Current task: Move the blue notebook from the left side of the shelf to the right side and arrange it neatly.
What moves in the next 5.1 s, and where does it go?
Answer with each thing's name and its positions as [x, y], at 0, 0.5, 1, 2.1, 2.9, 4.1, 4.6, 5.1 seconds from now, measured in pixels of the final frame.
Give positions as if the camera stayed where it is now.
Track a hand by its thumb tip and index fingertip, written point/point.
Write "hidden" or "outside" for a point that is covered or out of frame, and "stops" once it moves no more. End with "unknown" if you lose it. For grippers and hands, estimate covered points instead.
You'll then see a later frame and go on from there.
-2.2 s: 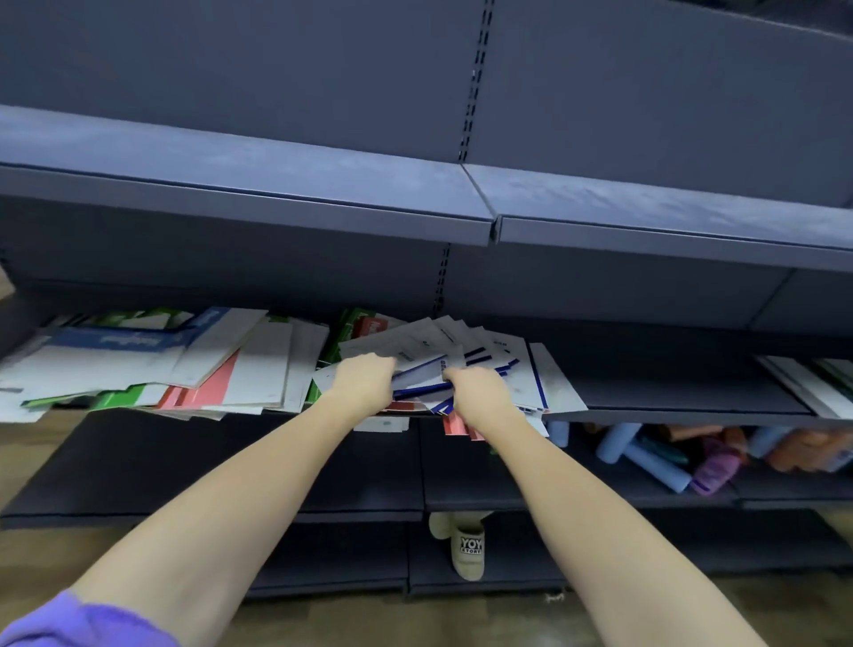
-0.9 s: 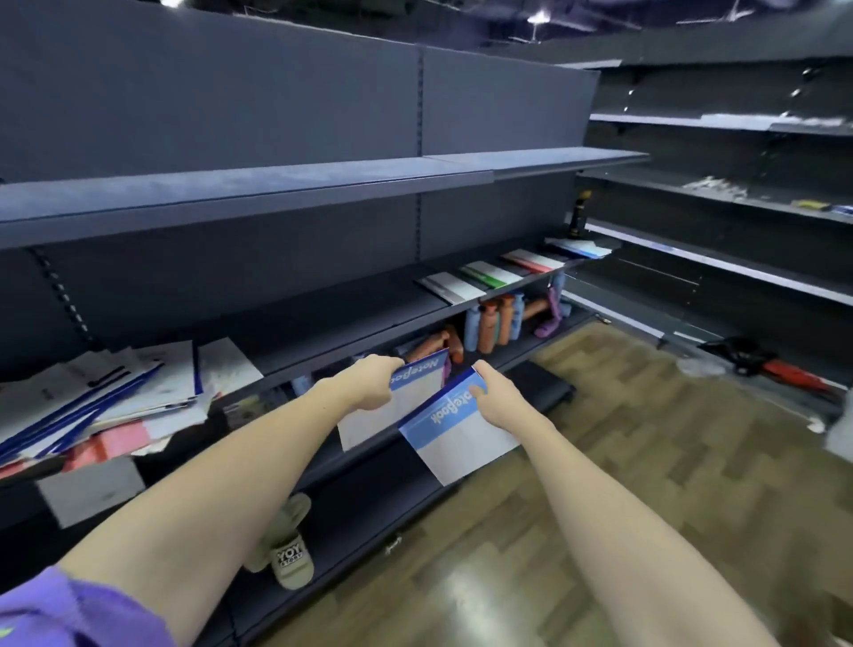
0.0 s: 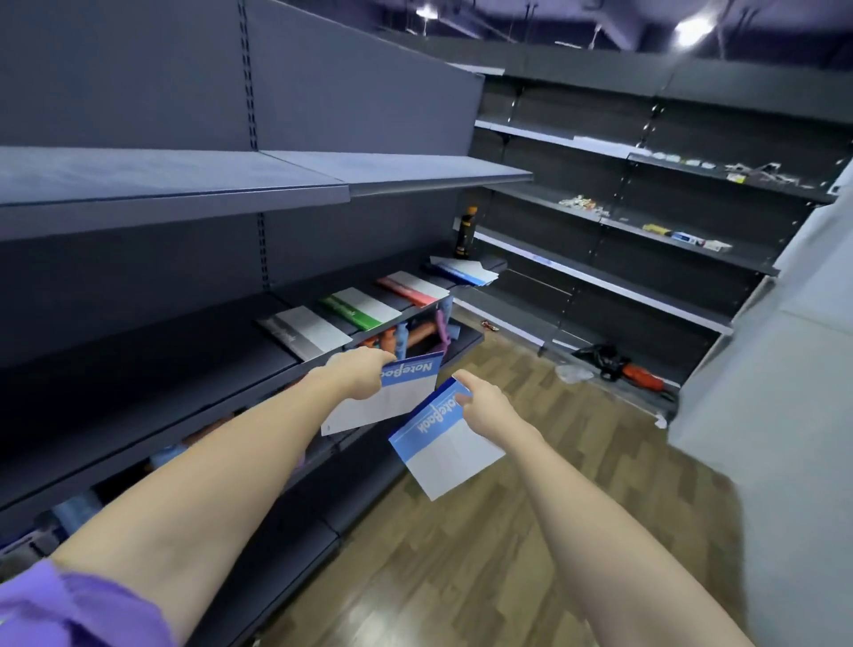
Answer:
blue and white notebook: [389, 392] [439, 348] [486, 300] [449, 270] [477, 268] stops
blue and white notebook: [446, 440] [474, 394] [519, 337] [479, 282] [475, 276] hidden hidden hidden
left hand: [376, 372]/[394, 368] [433, 335]/[446, 333] [479, 290]/[485, 289] [436, 259]/[429, 254] [460, 261]/[456, 261] [467, 263]/[459, 262] [461, 268]/[451, 264] [435, 288]/[421, 284]
right hand: [479, 401]/[453, 374] [493, 348]/[493, 348] [529, 298]/[528, 304] [477, 251]/[466, 249] [460, 261]/[455, 262] [463, 258]/[454, 257] [462, 262]/[452, 258] [440, 282]/[425, 275]

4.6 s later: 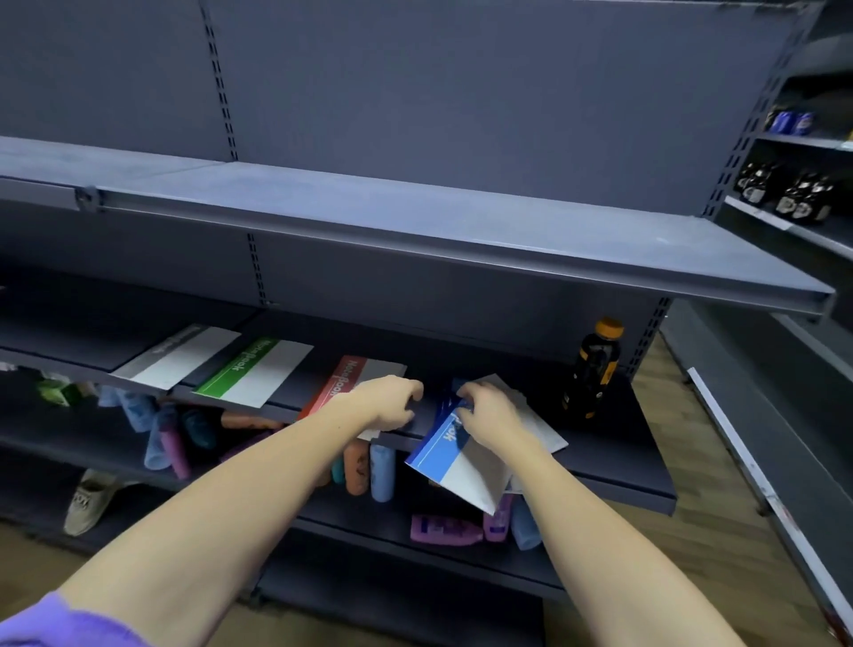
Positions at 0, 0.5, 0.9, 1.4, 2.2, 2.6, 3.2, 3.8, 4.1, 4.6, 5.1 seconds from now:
left hand: [408, 412]/[414, 395] [241, 398]/[257, 380] [31, 423]/[46, 410] outside outside outside outside outside outside outside outside
right hand: [461, 409]/[459, 393] [293, 400]/[302, 377] [104, 428]/[118, 403] outside/[14, 370] outside outside outside outside outside outside outside

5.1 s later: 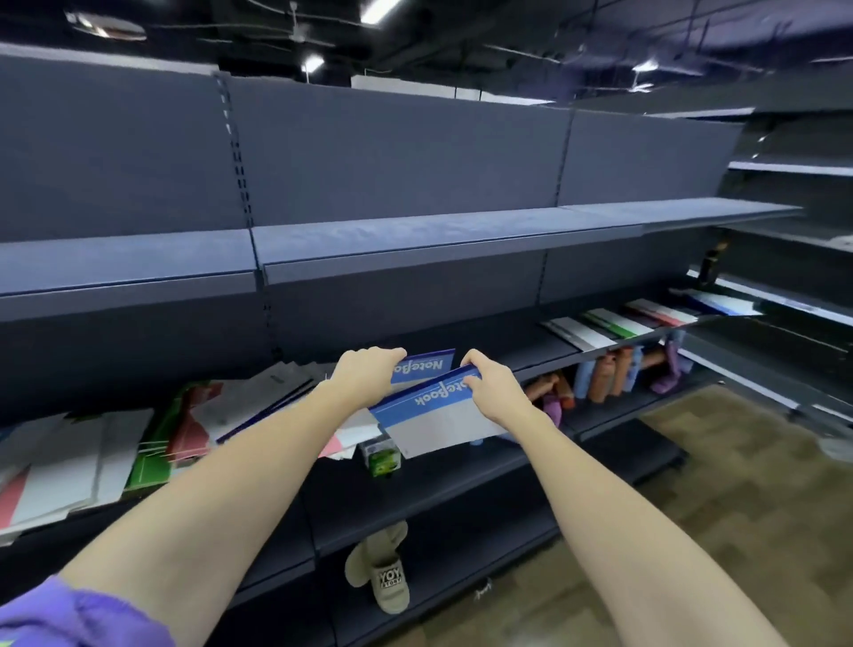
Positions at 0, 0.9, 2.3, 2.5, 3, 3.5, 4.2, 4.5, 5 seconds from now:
blue and white notebook: [407, 374] [604, 376] [751, 311] [761, 313] [743, 299] [699, 294] [686, 297] [691, 293] [730, 298]
blue and white notebook: [440, 414] [637, 420] [777, 337] [783, 338] [775, 324] [749, 309] [711, 319] [710, 319] [728, 324]
left hand: [407, 376]/[396, 364] [591, 364]/[608, 362] [746, 301]/[751, 301] [756, 302]/[760, 300] [737, 286]/[742, 285] [699, 277]/[693, 275] [681, 281]/[673, 275] [686, 276]/[675, 271] [723, 285]/[710, 283]
right hand: [471, 378]/[465, 376] [657, 382]/[656, 377] [786, 312]/[783, 309] [797, 310]/[792, 310] [785, 301]/[784, 298] [756, 284]/[745, 282] [704, 296]/[692, 290] [703, 298]/[693, 294] [718, 294]/[706, 292]

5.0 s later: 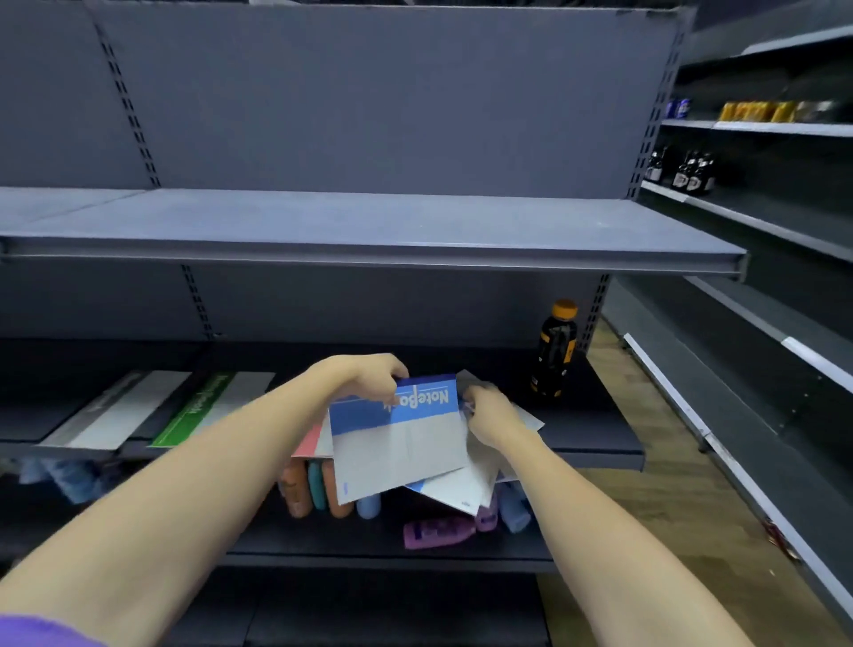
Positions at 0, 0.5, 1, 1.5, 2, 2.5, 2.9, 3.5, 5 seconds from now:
blue and white notebook: [397, 436] [454, 446] [473, 434] stops
left hand: [392, 401]/[398, 388] [440, 422]/[422, 417] [387, 431]/[382, 409] [115, 488]/[113, 458] outside outside outside outside outside
right hand: [474, 411]/[465, 399] [502, 422]/[496, 410] [427, 429]/[424, 416] [170, 480]/[181, 446] outside outside outside outside outside

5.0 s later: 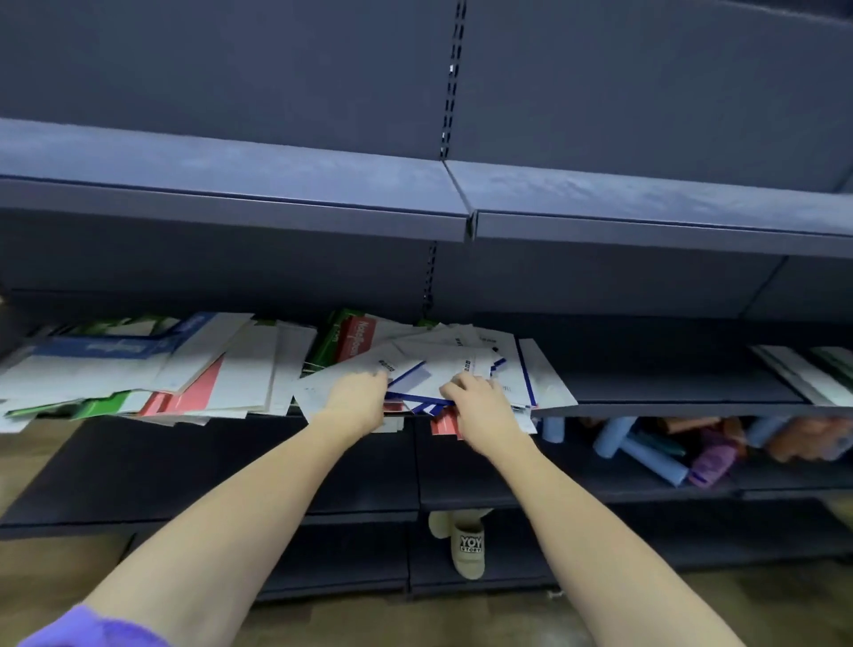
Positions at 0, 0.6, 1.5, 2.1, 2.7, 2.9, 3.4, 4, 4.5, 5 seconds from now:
blue and white notebook: [360, 378] [447, 382] [818, 535] outside outside outside outside outside outside outside
blue and white notebook: [446, 376] [520, 395] outside outside outside outside outside outside outside outside
left hand: [369, 399]/[377, 383] [445, 395]/[471, 381] [834, 525]/outside outside outside outside outside outside outside outside
right hand: [462, 412]/[442, 389] [573, 416]/[562, 392] outside outside outside outside outside outside outside outside

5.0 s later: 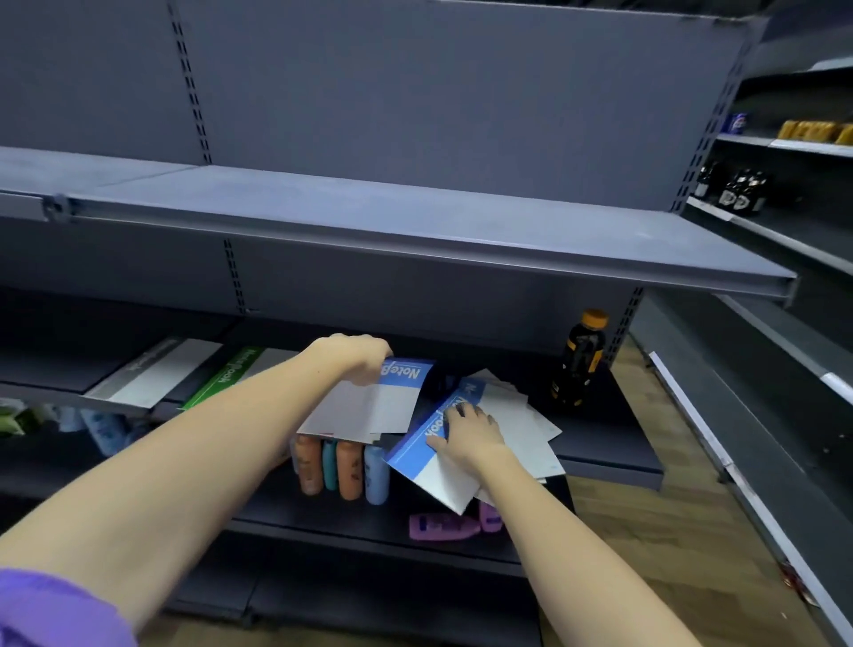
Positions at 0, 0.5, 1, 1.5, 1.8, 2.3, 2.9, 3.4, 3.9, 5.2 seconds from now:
blue and white notebook: [369, 399] [420, 418] [465, 424] [470, 436] [471, 441] [484, 438] [484, 438] hidden hidden hidden
blue and white notebook: [446, 456] [466, 472] hidden hidden hidden hidden hidden hidden hidden hidden
left hand: [366, 364]/[386, 357] [421, 382]/[434, 383] [450, 400]/[451, 396] [422, 404]/[434, 388] [417, 410]/[425, 396] [365, 411]/[375, 394] [86, 445]/[103, 424] outside outside outside
right hand: [433, 434]/[449, 412] [478, 436]/[472, 416] [505, 420]/[518, 425] [515, 426]/[515, 415] [518, 427]/[526, 398] [427, 424]/[429, 412] [148, 446]/[159, 425] outside outside outside

